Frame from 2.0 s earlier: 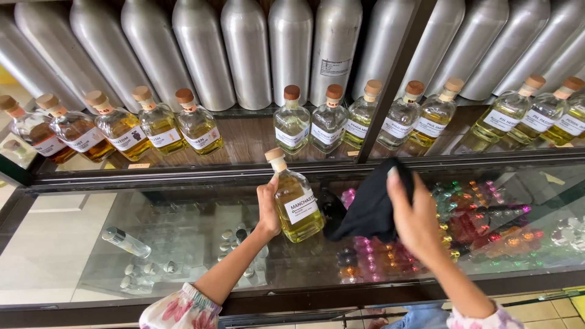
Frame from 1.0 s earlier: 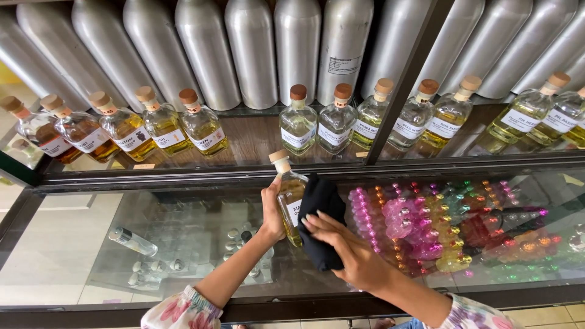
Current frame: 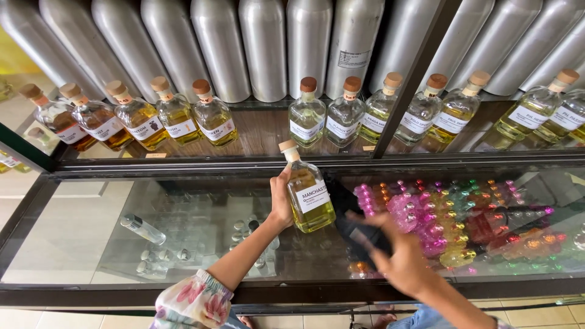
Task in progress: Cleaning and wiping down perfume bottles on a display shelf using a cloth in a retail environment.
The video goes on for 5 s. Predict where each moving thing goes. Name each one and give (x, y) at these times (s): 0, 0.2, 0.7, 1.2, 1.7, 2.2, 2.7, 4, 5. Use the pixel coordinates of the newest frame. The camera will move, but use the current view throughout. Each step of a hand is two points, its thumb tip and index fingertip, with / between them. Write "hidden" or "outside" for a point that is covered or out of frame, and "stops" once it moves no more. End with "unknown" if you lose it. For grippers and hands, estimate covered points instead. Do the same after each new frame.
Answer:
glass perfume bottle labeled Manchaster: (308, 194) (308, 194) (302, 193) (301, 183) (309, 192) (302, 182) (303, 187) (279, 178) (283, 182)
black cloth: (355, 224) (394, 194) (307, 183) (312, 212) (395, 199) (306, 184) (334, 226) (306, 222) (307, 223)
left hand: (288, 167)/(308, 175) (289, 166)/(312, 173) (301, 178)/(291, 165) (302, 183)/(293, 162) (286, 162)/(304, 171) (289, 163)/(292, 163) (282, 161)/(299, 165) (249, 163)/(272, 164) (251, 169)/(267, 168)
right hand: (367, 246)/(359, 228) (411, 161)/(407, 170) (293, 203)/(304, 195) (322, 270)/(303, 240) (413, 175)/(409, 173) (309, 190)/(296, 187) (333, 252)/(320, 237) (286, 247)/(301, 212) (285, 259)/(279, 224)

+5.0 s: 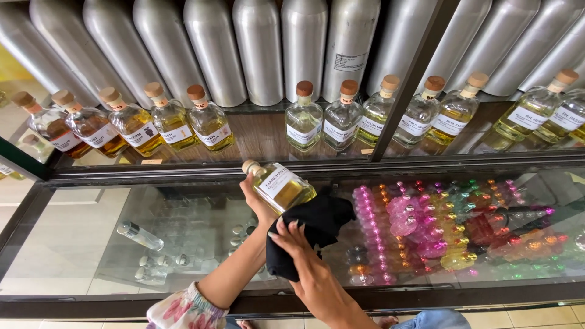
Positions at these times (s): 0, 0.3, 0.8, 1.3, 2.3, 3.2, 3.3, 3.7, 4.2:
black cloth: (307, 232) (322, 239) (392, 204) (302, 244) (378, 225) stops
left hand: (250, 175)/(266, 174) (238, 167)/(264, 163) (249, 161)/(275, 161) (270, 159)/(292, 166) (242, 161)/(268, 164) stops
right hand: (286, 268)/(279, 233) (331, 249)/(329, 230) (375, 236)/(383, 228) (306, 271)/(292, 249) (312, 227)/(299, 222) (301, 251)/(295, 240) (308, 259)/(307, 252) (319, 326)/(322, 325) (349, 299)/(338, 291)

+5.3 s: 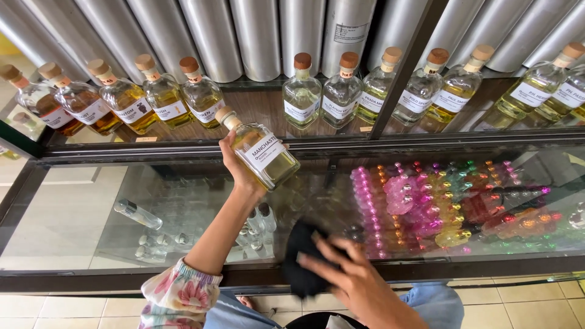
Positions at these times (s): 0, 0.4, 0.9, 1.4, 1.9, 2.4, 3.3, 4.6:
glass perfume bottle labeled Manchaster: (262, 153) (258, 151) (255, 150) (267, 156) (293, 175) (293, 181) (305, 196) (295, 184)
black cloth: (311, 258) (429, 169) (284, 274) (437, 225) (405, 194) (317, 198) (335, 204) (379, 222)
left hand: (232, 131)/(255, 135) (227, 129)/(252, 131) (224, 131)/(249, 133) (235, 136)/(262, 136) (276, 149)/(298, 154) (283, 160)/(289, 168) (301, 173)/(293, 185) (296, 173)/(308, 158)
right hand: (330, 282)/(307, 249) (435, 176)/(436, 189) (267, 317)/(252, 284) (476, 223)/(473, 221) (419, 172)/(418, 164) (317, 197)/(320, 177) (334, 201)/(341, 182) (402, 206)/(397, 194)

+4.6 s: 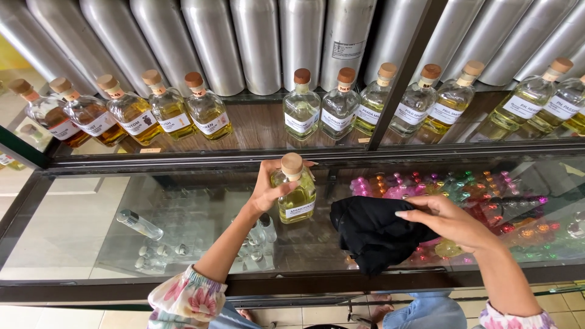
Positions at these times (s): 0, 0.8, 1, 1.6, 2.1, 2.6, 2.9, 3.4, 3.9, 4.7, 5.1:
black cloth: (378, 231) (428, 217) (384, 220) (331, 207) (330, 202) (333, 208) (330, 214) (327, 228) (326, 236) (327, 221) (351, 213)
left hand: (296, 184)/(309, 169) (286, 152)/(299, 170) (290, 150)/(304, 171) (299, 148)/(309, 170) (304, 150)/(312, 172) (303, 155)/(310, 175) (304, 156)/(310, 176) (305, 157)/(312, 175) (304, 157)/(310, 173) (308, 162)/(316, 175) (307, 165)/(313, 175)
right hand: (399, 216)/(395, 204) (445, 159)/(425, 176) (390, 181)/(382, 165) (327, 213)/(313, 207) (326, 203)/(314, 195) (328, 212)/(315, 196) (327, 214)/(317, 199) (326, 225)/(319, 209) (322, 228)/(318, 213) (322, 210)/(323, 194) (360, 189)/(369, 174)

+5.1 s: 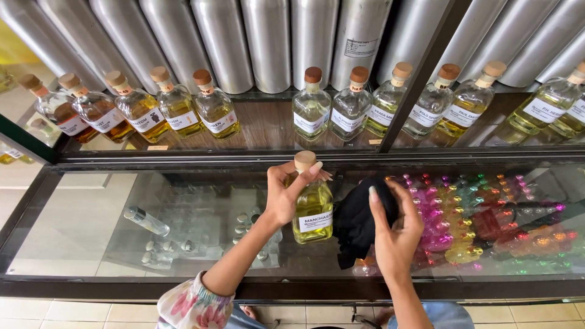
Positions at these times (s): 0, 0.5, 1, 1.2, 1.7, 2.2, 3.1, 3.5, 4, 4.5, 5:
glass perfume bottle labeled Manchaster: (312, 205) (316, 200) (313, 198) (314, 199) (313, 198) (311, 199) (301, 193) (306, 188) (305, 189) (305, 186) (297, 182)
black cloth: (363, 219) (351, 230) (348, 230) (341, 233) (345, 231) (352, 233) (325, 189) (342, 223) (329, 199) (359, 213) (318, 192)
left hand: (318, 169)/(325, 179) (327, 178)/(330, 177) (326, 181)/(328, 180) (327, 180)/(328, 181) (327, 180)/(327, 181) (323, 180)/(328, 180) (310, 165)/(322, 161) (312, 164)/(323, 164) (312, 162)/(320, 171) (302, 147)/(317, 161) (292, 126)/(303, 152)
right hand: (373, 195)/(383, 180) (346, 212)/(351, 201) (343, 212)/(350, 205) (331, 223)/(335, 216) (338, 218)/(342, 211) (361, 210)/(362, 204) (332, 219)/(322, 194) (348, 241)/(336, 214) (324, 225)/(316, 209) (362, 206)/(362, 194) (315, 184)/(307, 179)

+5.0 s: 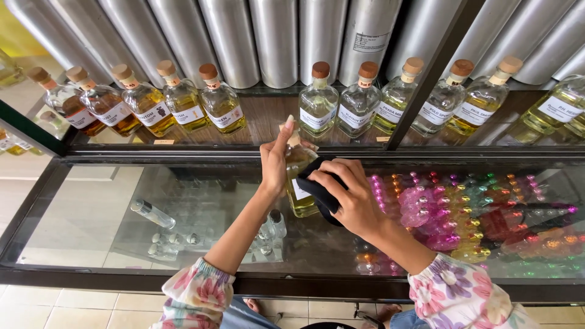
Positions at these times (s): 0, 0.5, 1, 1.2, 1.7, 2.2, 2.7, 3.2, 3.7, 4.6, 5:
glass perfume bottle labeled Manchaster: (301, 179) (298, 176) (300, 179) (301, 181) (299, 180) (294, 179) (295, 182) (296, 187) (291, 187) (300, 182) (296, 188)
black cloth: (322, 189) (352, 204) (335, 198) (319, 196) (315, 197) (377, 198) (414, 189) (383, 185) (324, 201) (301, 234) (423, 236)
left hand: (296, 122)/(307, 149) (283, 114)/(302, 142) (283, 118)/(301, 137) (291, 118)/(297, 139) (291, 117)/(304, 153) (271, 118)/(282, 138) (273, 130)/(280, 131) (292, 140)/(298, 157) (290, 147)/(295, 155) stops
right hand: (319, 182)/(311, 176) (347, 190)/(331, 181) (339, 202)/(323, 193) (326, 197)/(311, 181) (320, 206)/(301, 192) (393, 166)/(398, 158) (460, 163)/(458, 158) (404, 186)/(406, 176) (312, 244)/(313, 208) (334, 269)/(312, 245) (463, 210)/(444, 201)

